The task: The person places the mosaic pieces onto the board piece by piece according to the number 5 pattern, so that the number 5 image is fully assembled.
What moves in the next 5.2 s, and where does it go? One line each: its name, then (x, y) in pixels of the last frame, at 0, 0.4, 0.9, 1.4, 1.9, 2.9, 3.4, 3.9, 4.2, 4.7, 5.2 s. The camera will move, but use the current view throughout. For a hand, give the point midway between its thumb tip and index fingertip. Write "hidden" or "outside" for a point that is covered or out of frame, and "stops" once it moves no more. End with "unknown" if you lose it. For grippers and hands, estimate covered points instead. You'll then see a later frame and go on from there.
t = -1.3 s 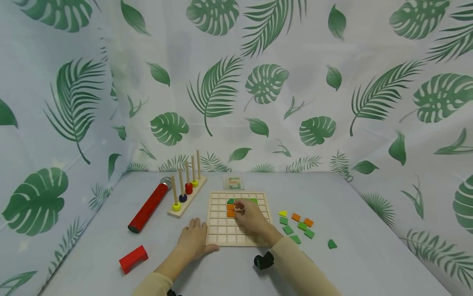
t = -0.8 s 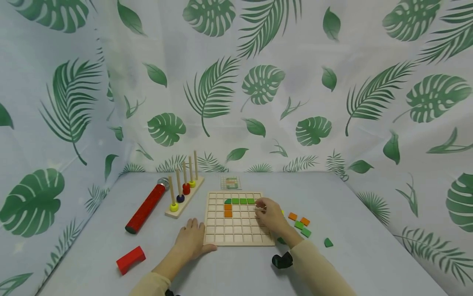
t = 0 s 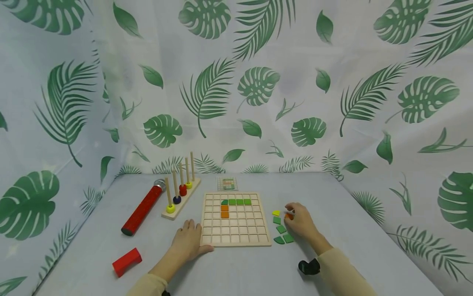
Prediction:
orange square tile: (290, 216) (289, 216) (288, 215) (283, 211) (265, 208) (238, 212) (233, 214) stops
right hand: (293, 211) (297, 213) (297, 212) (291, 207) (273, 204) (246, 208) (241, 211) (241, 210) (242, 210) (251, 207) (272, 205)

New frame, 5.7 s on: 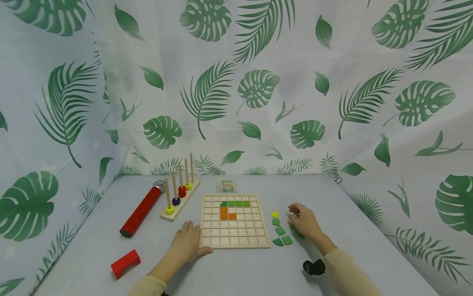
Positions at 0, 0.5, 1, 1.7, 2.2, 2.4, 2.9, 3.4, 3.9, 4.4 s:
orange square tile: (300, 223) (300, 223) (300, 221) (296, 217) (278, 213) (270, 212) (253, 212) (242, 215) stops
right hand: (297, 211) (309, 218) (308, 220) (304, 214) (286, 210) (279, 208) (261, 208) (250, 211) stops

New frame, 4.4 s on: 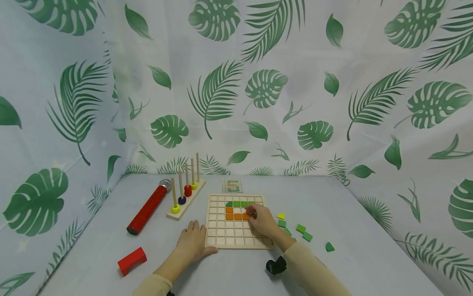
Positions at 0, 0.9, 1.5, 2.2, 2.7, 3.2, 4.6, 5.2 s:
yellow quarter-circle tile: (282, 216) (282, 216) (282, 216) (281, 216) (281, 216) (281, 215) (254, 215) (253, 216)
right hand: (255, 213) (274, 208) (290, 207) (291, 213) (288, 214) (288, 213) (260, 213) (261, 213)

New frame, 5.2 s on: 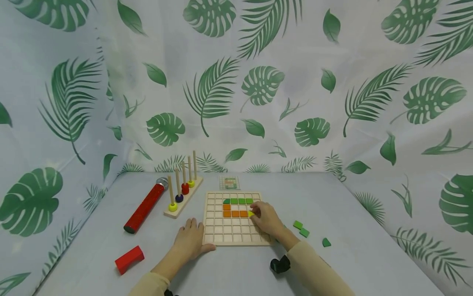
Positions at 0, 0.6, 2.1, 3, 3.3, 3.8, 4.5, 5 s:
green square tile: hidden hidden (277, 220) (264, 216) (258, 218) (253, 220) stops
right hand: (259, 211) (274, 206) (283, 219) (271, 213) (266, 215) (261, 218) (261, 218) (267, 215)

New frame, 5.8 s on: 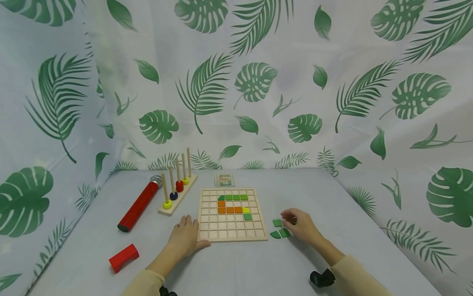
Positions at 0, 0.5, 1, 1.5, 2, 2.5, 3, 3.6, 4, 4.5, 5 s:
green square tile: (285, 233) (284, 233) (283, 233) (277, 225) (260, 220) (250, 224) stops
right hand: (289, 218) (290, 231) (290, 232) (283, 221) (267, 217) (257, 222) (255, 221) (257, 220) (267, 213) (277, 219) (279, 228)

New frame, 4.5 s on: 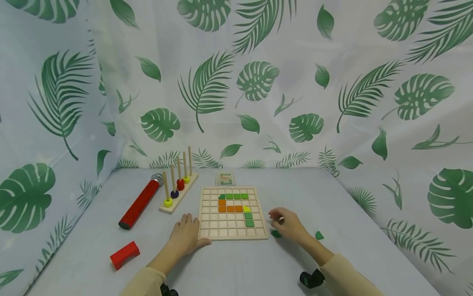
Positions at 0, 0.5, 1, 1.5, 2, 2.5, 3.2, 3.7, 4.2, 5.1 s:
dark green quarter-circle tile: (276, 234) (276, 234) (275, 234) (275, 234) (274, 230) (257, 226) (251, 230) stops
right hand: (277, 218) (279, 227) (280, 235) (280, 236) (280, 230) (264, 227) (256, 231) (256, 230) (258, 225) (283, 219)

